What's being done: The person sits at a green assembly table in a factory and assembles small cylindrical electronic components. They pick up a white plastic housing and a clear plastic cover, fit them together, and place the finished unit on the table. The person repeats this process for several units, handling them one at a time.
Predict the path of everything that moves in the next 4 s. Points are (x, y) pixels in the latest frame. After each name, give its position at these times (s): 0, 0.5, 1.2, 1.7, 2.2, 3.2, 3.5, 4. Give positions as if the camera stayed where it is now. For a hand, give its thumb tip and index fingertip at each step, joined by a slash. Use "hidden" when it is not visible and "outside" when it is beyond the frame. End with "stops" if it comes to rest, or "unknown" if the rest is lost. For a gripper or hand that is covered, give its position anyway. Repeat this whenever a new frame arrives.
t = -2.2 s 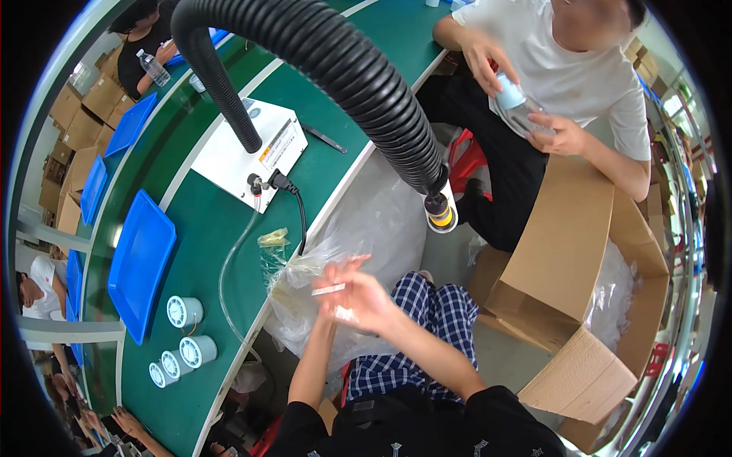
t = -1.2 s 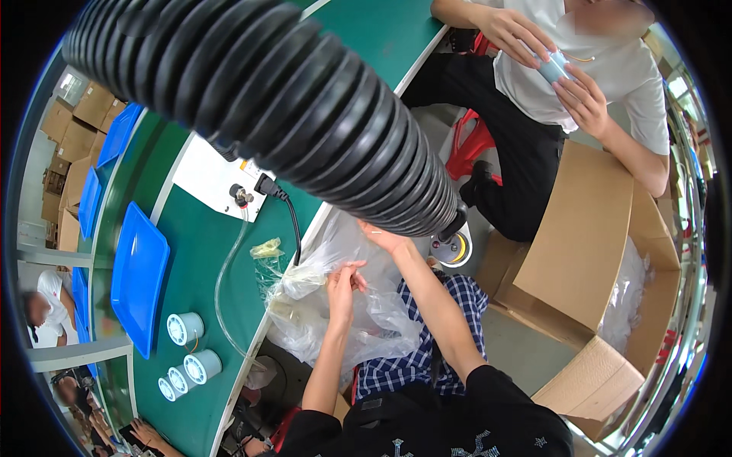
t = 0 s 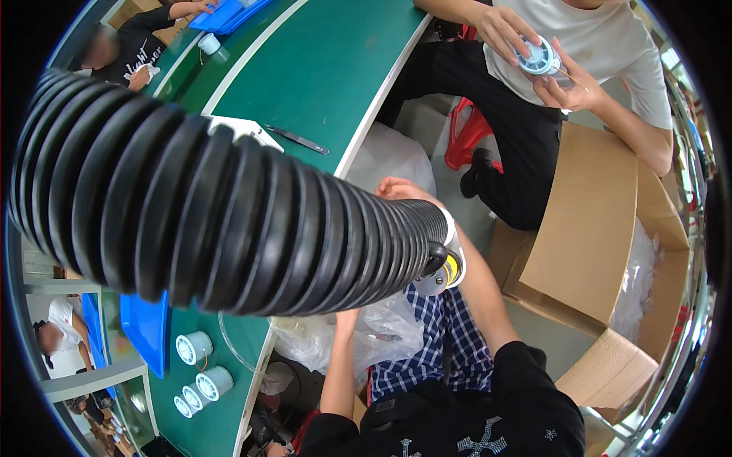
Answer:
large clear plastic bag: (360, 320) (359, 330) (362, 318) (358, 299) stops
left hand: (357, 275)/(352, 263) (349, 276)/(342, 265) (335, 275)/(336, 265) (346, 236)/(354, 229) (344, 236)/(353, 229) (327, 238)/(336, 231) stops
right hand: (386, 195)/(381, 191) (397, 200)/(380, 201) (377, 204)/(373, 202) (384, 207)/(377, 198) (386, 205)/(379, 196) (379, 183)/(375, 173) (362, 191)/(359, 181) (368, 184)/(379, 170)

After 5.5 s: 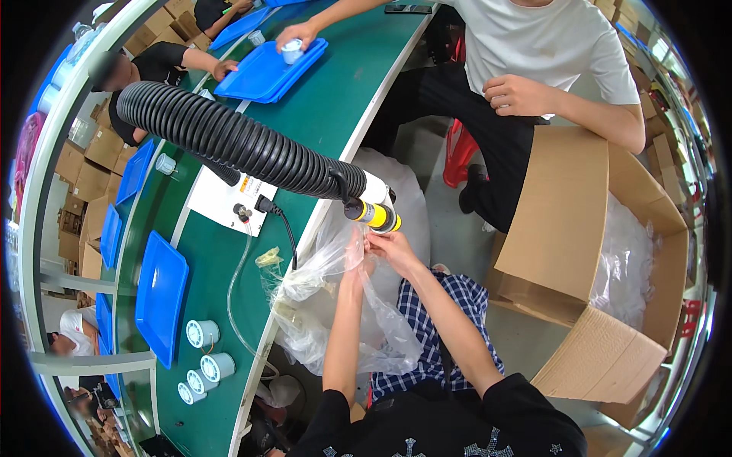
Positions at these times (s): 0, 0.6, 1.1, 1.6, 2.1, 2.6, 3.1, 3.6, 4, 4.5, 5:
left hand: (359, 228)/(367, 227) (353, 249)/(356, 242) (354, 253)/(349, 244) (361, 245)/(357, 240) (357, 246)/(358, 241) (353, 253)/(357, 248) (358, 233)/(362, 227) (374, 229)/(379, 220) (359, 241)/(360, 229) (338, 275)/(345, 260) (352, 278)/(360, 266)
right hand: (371, 235)/(366, 236) (371, 243)/(370, 240) (374, 233)/(368, 237) (368, 240)/(365, 243) (372, 238)/(371, 232) (387, 224)/(380, 220) (382, 198)/(385, 196) (380, 202)/(379, 194) (364, 255)/(364, 239) (375, 285)/(384, 260) (379, 282)/(381, 264)

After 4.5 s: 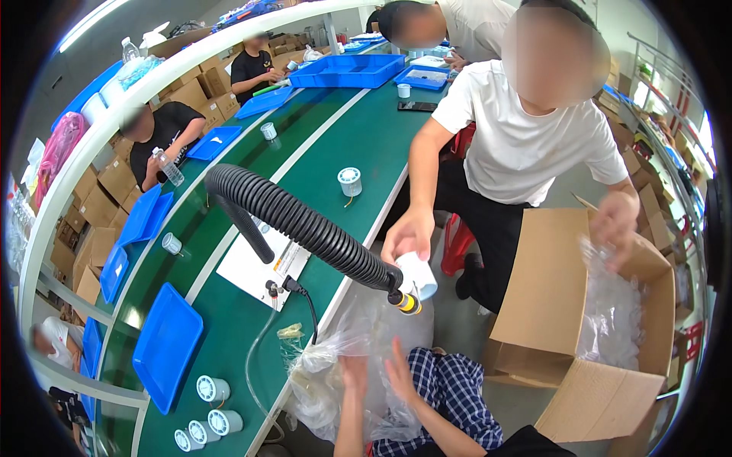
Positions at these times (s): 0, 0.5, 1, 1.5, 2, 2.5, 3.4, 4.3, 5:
large clear plastic bag: (357, 366) (358, 370) (371, 345) stops
pale blue-white cylindrical housing with wires: (350, 182) (350, 182) (350, 182) (346, 182) (402, 301) (534, 432) (638, 369) (663, 340) (665, 351)
left hand: (344, 353)/(351, 340) (359, 357)/(365, 346) (357, 311)/(359, 295) (357, 181)/(331, 174) (410, 317)/(400, 287) (515, 437)/(547, 415) (625, 380)/(636, 355) (625, 326)/(632, 308) (521, 348)/(537, 335)
right hand: (380, 363)/(389, 341) (383, 361)/(385, 345) (450, 375)/(445, 368) (471, 392)/(468, 387) (473, 399)/(471, 385) (508, 441)/(545, 404) (637, 377)/(656, 358) (662, 342)/(669, 344) (657, 354)/(666, 353)

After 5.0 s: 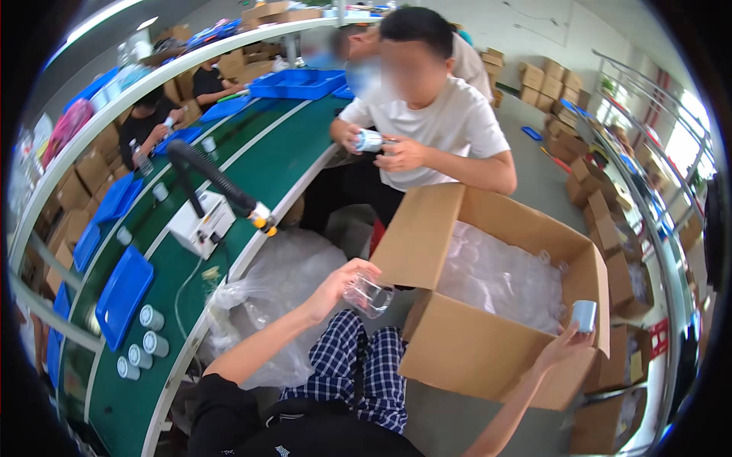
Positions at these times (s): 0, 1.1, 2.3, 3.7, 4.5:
pale blue-white cylindrical housing with wires: (583, 318) (297, 236) (344, 350) (345, 348) (336, 341)
clear plastic cylindrical cover: (368, 294) (256, 325) (301, 240) (284, 238) (291, 249)
left hand: (353, 274)/(377, 271) (251, 331)/(255, 310) (290, 233)/(310, 237) (274, 249)/(277, 226) (298, 262)/(291, 244)
right hand: (570, 320)/(586, 321) (313, 238)/(292, 241) (362, 336)/(347, 345) (363, 337)/(349, 346) (356, 331)/(342, 339)

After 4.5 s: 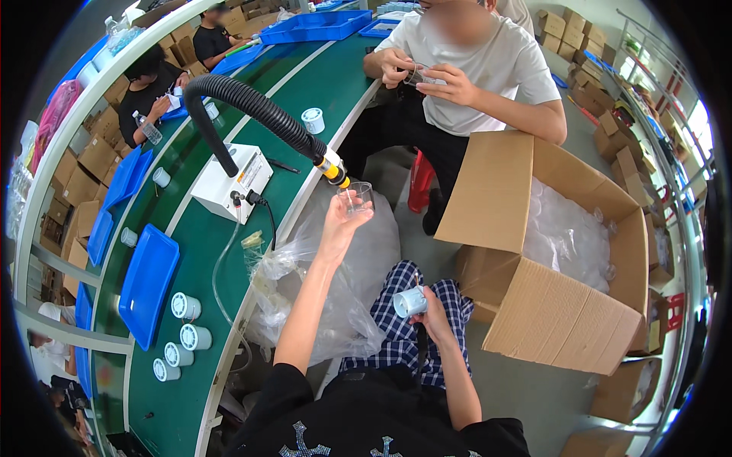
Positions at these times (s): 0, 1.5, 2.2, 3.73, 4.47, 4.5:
pale blue-white cylindrical housing with wires: (411, 302) (422, 278) (419, 283) (436, 288) (432, 274) (431, 274)
clear plastic cylindrical cover: (357, 199) (394, 270) (412, 282) (434, 283) (430, 269) (429, 269)
left hand: (367, 213)/(355, 192) (390, 249)/(401, 260) (416, 261)/(413, 280) (430, 316)/(430, 263) (428, 304)/(425, 257) (428, 305)/(425, 258)
right hand: (427, 287)/(410, 297) (419, 304)/(437, 263) (430, 294)/(435, 266) (473, 277)/(454, 275) (432, 301)/(447, 255) (432, 302)/(447, 254)

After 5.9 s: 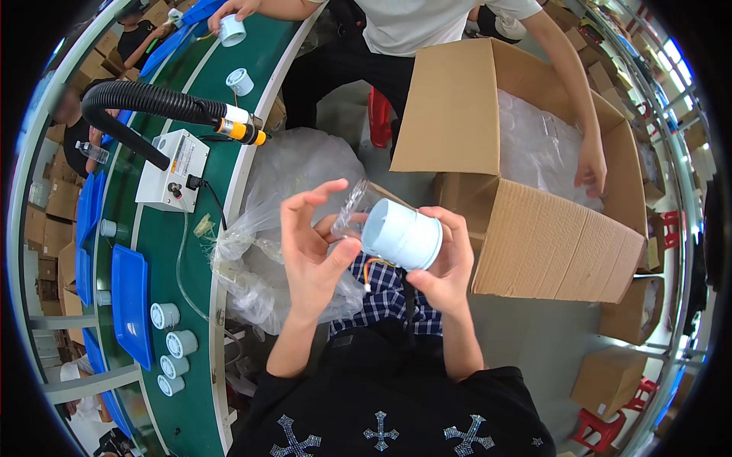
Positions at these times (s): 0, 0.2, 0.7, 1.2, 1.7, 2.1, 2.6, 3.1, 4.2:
pale blue-white cylindrical housing with wires: (403, 234) (389, 235) (395, 236) (406, 236) (418, 242) (417, 237) (419, 233) (394, 276) (391, 259)
clear plastic cylindrical cover: (366, 214) (362, 205) (365, 207) (372, 209) (414, 243) (414, 238) (415, 231) (393, 272) (390, 257)
left hand: (361, 244)/(330, 192) (345, 228)/(342, 208) (359, 245)/(361, 235) (356, 247)/(352, 228) (407, 277)/(395, 223) (410, 276)/(395, 220) (399, 276)/(382, 207) (397, 316)/(375, 232) (384, 303)/(377, 224)
right hand: (403, 276)/(427, 208) (375, 280)/(420, 218) (376, 280)/(424, 222) (399, 279)/(433, 217) (464, 249)/(423, 196) (456, 235)/(421, 196) (416, 268)/(433, 200) (413, 306)/(414, 214) (405, 305)/(404, 220)

